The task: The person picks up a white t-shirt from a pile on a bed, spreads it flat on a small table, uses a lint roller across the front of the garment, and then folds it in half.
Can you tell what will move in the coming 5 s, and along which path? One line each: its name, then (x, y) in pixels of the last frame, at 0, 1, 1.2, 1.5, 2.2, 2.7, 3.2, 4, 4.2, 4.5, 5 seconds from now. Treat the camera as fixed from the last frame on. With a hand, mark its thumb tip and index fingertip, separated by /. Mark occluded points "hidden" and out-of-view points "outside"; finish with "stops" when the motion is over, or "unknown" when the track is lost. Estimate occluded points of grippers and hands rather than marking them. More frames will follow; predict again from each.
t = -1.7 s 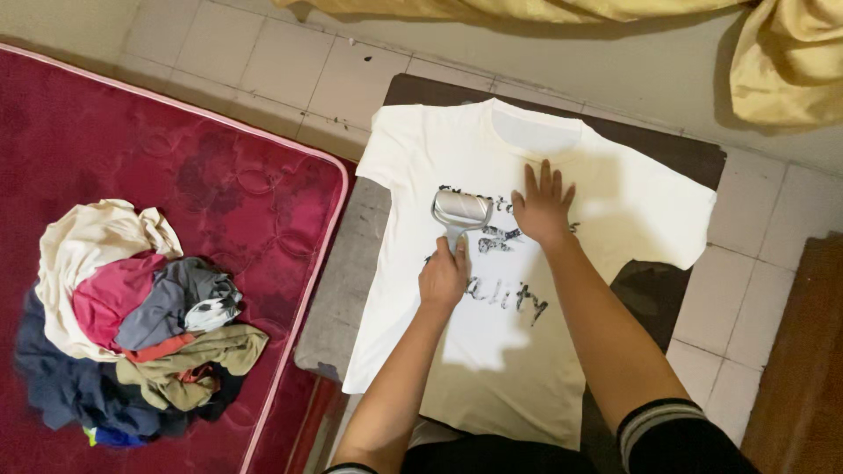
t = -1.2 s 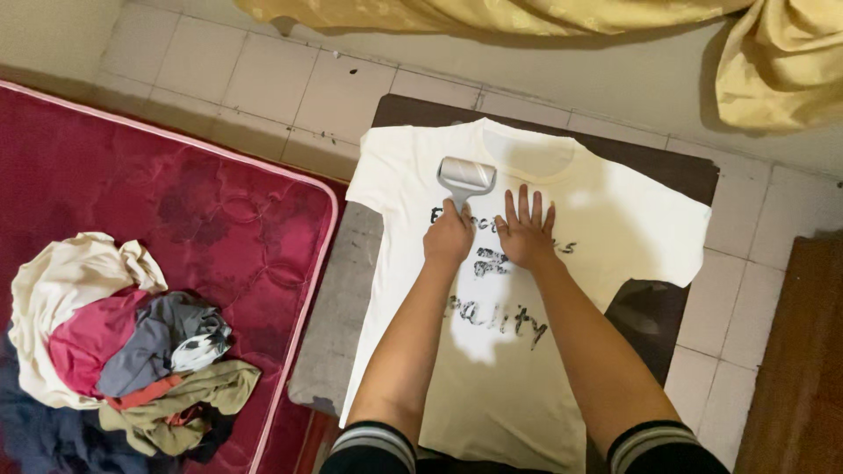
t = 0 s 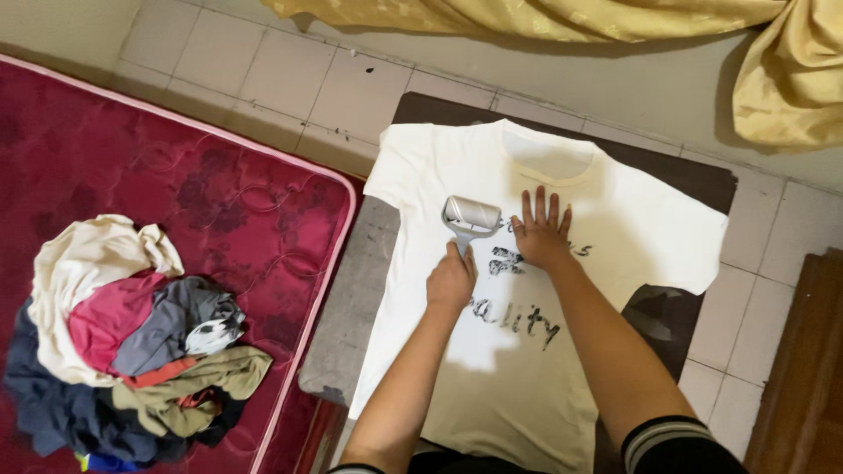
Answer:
gray lint roller: (470, 220) (466, 166) (473, 136) (477, 121) (443, 234) (423, 237) (434, 169) (438, 152) (432, 184) (422, 231) (403, 220)
left hand: (470, 252)/(454, 248) (467, 193)/(455, 196) (474, 160)/(462, 164) (477, 148)/(465, 153) (442, 266)/(429, 262) (424, 268)/(410, 262) (436, 197)/(425, 200) (441, 182)/(428, 182) (434, 215)/(422, 214) (423, 262)/(410, 260) (404, 247)/(392, 244)
right hand: (513, 221)/(526, 193) (488, 217)/(502, 188) (490, 215)/(502, 187) (490, 213)/(502, 186) (485, 225)/(501, 193) (469, 224)/(484, 191) (454, 241)/(475, 196) (471, 222)/(476, 196) (468, 223)/(474, 197) (470, 226)/(476, 201) (454, 218)/(460, 187)

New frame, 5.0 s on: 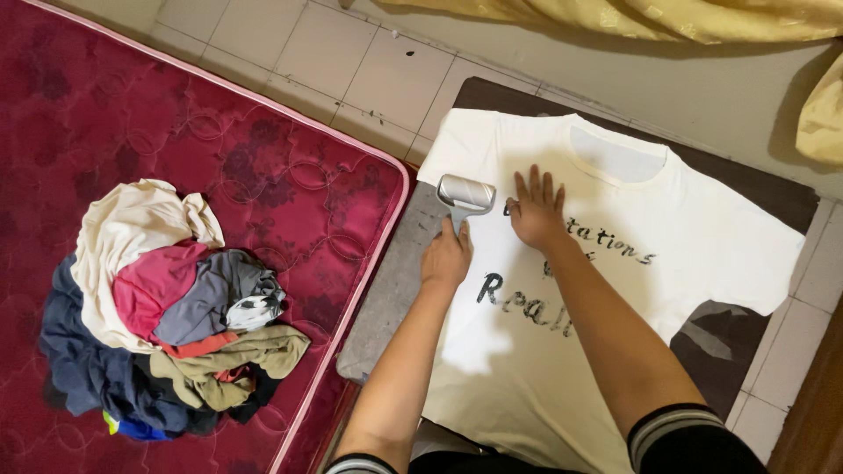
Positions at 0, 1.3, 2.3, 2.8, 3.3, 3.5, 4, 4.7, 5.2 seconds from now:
gray lint roller: (465, 199) (477, 147) (447, 169) (466, 107) (455, 133) (446, 161) (438, 161) (444, 158) (446, 155)
left hand: (465, 226)/(449, 222) (475, 175)/(459, 170) (448, 197)/(432, 188) (466, 132)/(453, 135) (456, 160)/(441, 159) (446, 191)/(430, 182) (439, 182)/(426, 181) (448, 189)/(435, 193) (448, 188)/(435, 191)
right hand: (512, 201)/(520, 171) (505, 196)/(515, 168) (475, 198)/(488, 168) (474, 198)/(487, 168) (474, 201)/(487, 168) (471, 208)/(488, 170) (470, 207)/(493, 168) (461, 118)/(469, 98) (441, 118)/(459, 112)

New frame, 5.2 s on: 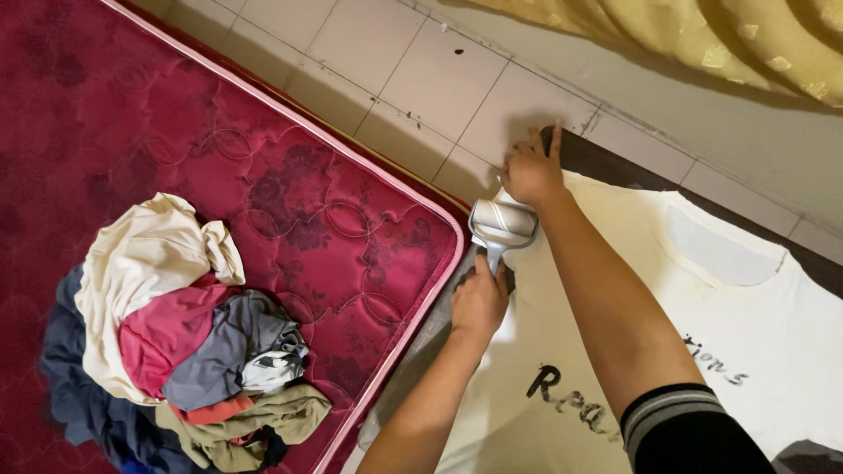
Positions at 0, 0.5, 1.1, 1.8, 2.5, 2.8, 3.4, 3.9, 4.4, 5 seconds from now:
gray lint roller: (502, 226) (502, 207) (506, 177) (489, 249) (496, 348) (498, 397) (521, 332) (536, 289) (490, 387) (545, 410)
left hand: (502, 268)/(483, 264) (500, 244)/(481, 237) (505, 213)/(485, 211) (489, 291)/(470, 284) (490, 394)/(471, 368) (495, 441)/(477, 419) (517, 364)/(495, 348) (530, 323)/(510, 313) (482, 428)/(462, 408) (538, 447)/(516, 426)
right hand: (495, 173)/(515, 165) (503, 145)/(497, 145) (508, 145)/(504, 150) (509, 152)/(512, 147) (562, 388)/(574, 356) (590, 442)/(607, 409) outside/(618, 446) outside/(625, 445) outside/(626, 451) (600, 463)/(622, 426)

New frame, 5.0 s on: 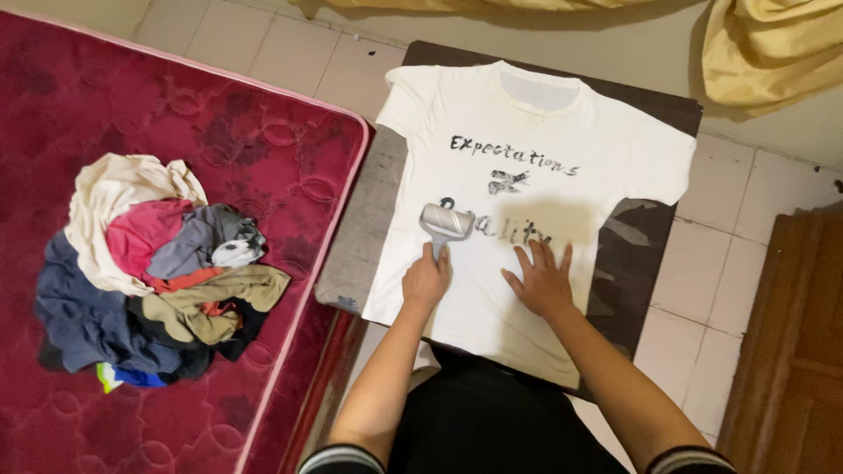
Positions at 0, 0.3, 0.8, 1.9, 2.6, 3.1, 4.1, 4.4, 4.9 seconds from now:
gray lint roller: (445, 225) (459, 191) (468, 156) (497, 256) (513, 172) (505, 235) (532, 267) (543, 216) (555, 182)
left hand: (444, 252)/(431, 250) (458, 216)/(444, 217) (468, 185)/(455, 190) (501, 286)/(486, 289) (514, 199)/(498, 202) (507, 265)/(492, 266) (534, 301)/(519, 301) (546, 247)/(529, 250) (555, 212)/(538, 215)
right hand: (506, 274)/(519, 246) (510, 278)/(527, 235) (509, 282)/(526, 231) (542, 270)/(566, 222) (543, 280)/(566, 222) (543, 282)/(567, 222) (560, 298)/(587, 220) (575, 289)/(615, 227) (580, 290)/(614, 227)

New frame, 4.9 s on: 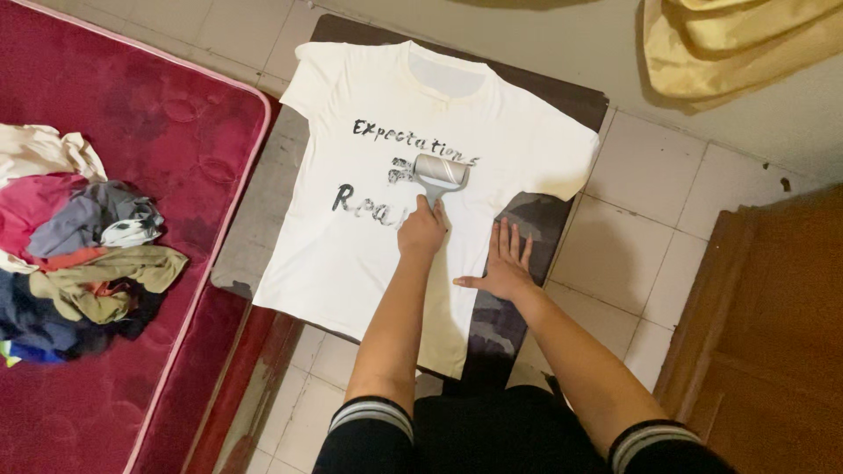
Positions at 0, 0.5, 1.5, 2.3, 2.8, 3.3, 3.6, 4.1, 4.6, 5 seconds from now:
gray lint roller: (440, 175) (418, 248) (477, 208) (475, 238) (453, 276) (466, 230) (452, 279) (436, 344) (438, 326) (455, 261)
left hand: (438, 206)/(425, 208) (417, 288)/(405, 285) (474, 239)/(460, 240) (476, 270)/(460, 271) (455, 309)/(441, 306) (466, 260)/(452, 264) (452, 312)/(439, 312) (437, 384)/(423, 383) (437, 359)/(423, 358) (453, 292)/(439, 294)
right hand: (457, 285)/(500, 224) (461, 286)/(498, 226) (501, 259)/(511, 231) (499, 257)/(510, 229) (518, 250)/(513, 226) (519, 254)/(513, 226) (514, 250)/(512, 226) (488, 272)/(500, 247) (478, 285)/(494, 256) (492, 275)/(497, 254)

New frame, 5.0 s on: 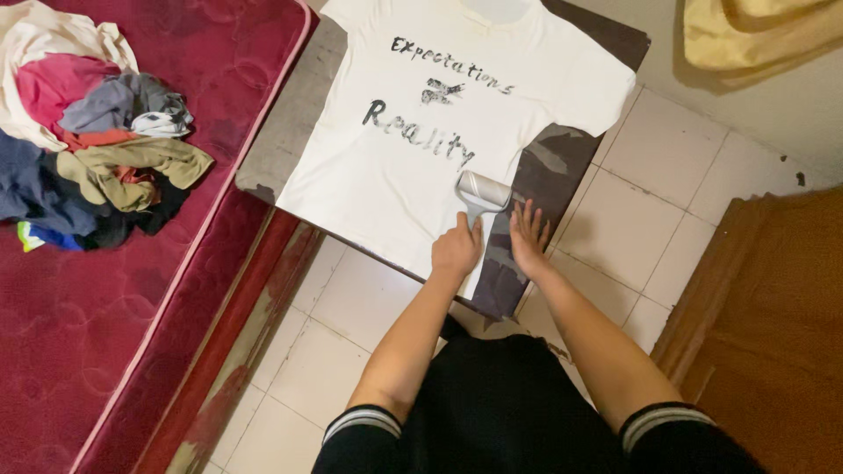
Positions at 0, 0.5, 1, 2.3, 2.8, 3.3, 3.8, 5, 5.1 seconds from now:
gray lint roller: (482, 194) (459, 160) (435, 227) (450, 175) (432, 149) (402, 216) (397, 238) (386, 135) (382, 147)
left hand: (477, 222)/(462, 226) (455, 192)/(441, 196) (431, 260)/(417, 260) (447, 203)/(433, 210) (427, 176)/(413, 182) (399, 244)/(385, 250) (395, 267)/(382, 271) (385, 162)/(372, 170) (381, 172)/(368, 182)
right hand: (513, 218)/(518, 202) (497, 223)/(519, 204) (486, 225)/(501, 198) (458, 241)/(477, 201) (455, 249)/(478, 202) stops

